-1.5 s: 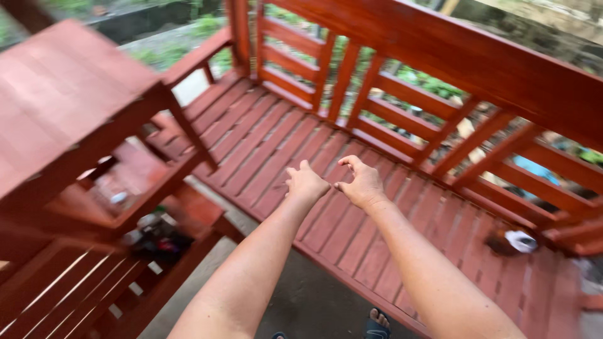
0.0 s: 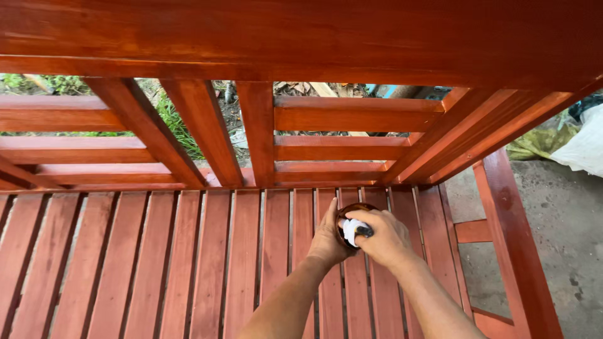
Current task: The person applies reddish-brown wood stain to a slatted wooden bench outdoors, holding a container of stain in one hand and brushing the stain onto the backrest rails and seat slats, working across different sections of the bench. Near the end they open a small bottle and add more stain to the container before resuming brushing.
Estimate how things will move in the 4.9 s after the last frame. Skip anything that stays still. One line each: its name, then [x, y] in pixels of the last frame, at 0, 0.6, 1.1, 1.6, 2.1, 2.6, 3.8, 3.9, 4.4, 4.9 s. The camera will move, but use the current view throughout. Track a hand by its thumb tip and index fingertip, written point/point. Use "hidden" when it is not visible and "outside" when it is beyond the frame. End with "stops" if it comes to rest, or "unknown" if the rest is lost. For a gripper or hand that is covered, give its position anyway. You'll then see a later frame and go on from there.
round brown stain container: [356, 224] [363, 218] [381, 214] [386, 217] [400, 218] [392, 201] [435, 259] [445, 274] outside outside
black paintbrush with white wrap: [356, 230] [390, 235] [412, 246] [435, 241] [504, 243] [484, 213] [503, 327] outside outside outside
left hand: [366, 250]/[336, 200] [371, 238]/[365, 206] [370, 247]/[366, 187] [377, 249]/[385, 195] [388, 251]/[385, 192] [381, 238]/[365, 178] [413, 293]/[418, 227] [422, 305]/[430, 238] outside/[484, 304] outside
right hand: [359, 236]/[350, 217] [389, 244]/[379, 231] [408, 254]/[402, 241] [427, 245]/[425, 232] [496, 259]/[497, 245] [476, 236]/[470, 231] outside/[473, 331] outside outside outside

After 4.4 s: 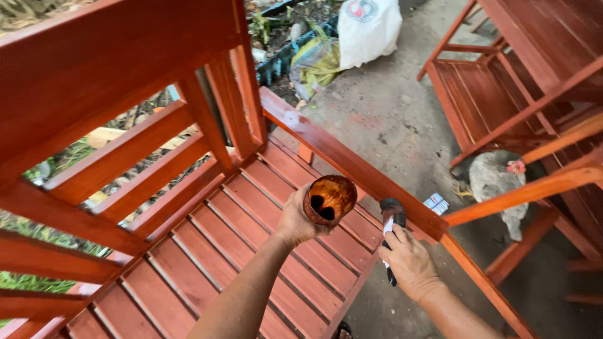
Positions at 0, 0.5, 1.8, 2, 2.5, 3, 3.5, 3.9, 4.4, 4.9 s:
round brown stain container: [329, 201] [356, 210] [247, 180] [238, 181] [237, 189] [287, 195] [333, 207] [350, 216] [362, 222] [351, 221]
black paintbrush with white wrap: [390, 235] [419, 265] [290, 160] [270, 150] [280, 152] [341, 204] [393, 245] [417, 266] [438, 282] [422, 276]
left hand: [333, 232]/[318, 185] [358, 239]/[347, 196] [261, 203]/[230, 172] [255, 199]/[224, 174] [255, 204]/[227, 180] [300, 220]/[278, 185] [341, 235]/[324, 194] [356, 246]/[341, 203] [370, 239]/[355, 209] [358, 247]/[343, 207]
right hand: [389, 258]/[386, 254] [417, 289]/[412, 283] [282, 173]/[280, 174] [267, 164]/[263, 165] [279, 166]/[276, 166] [337, 218]/[335, 219] [388, 263]/[388, 264] [416, 285]/[414, 285] [441, 306]/[437, 303] [424, 295]/[413, 285]

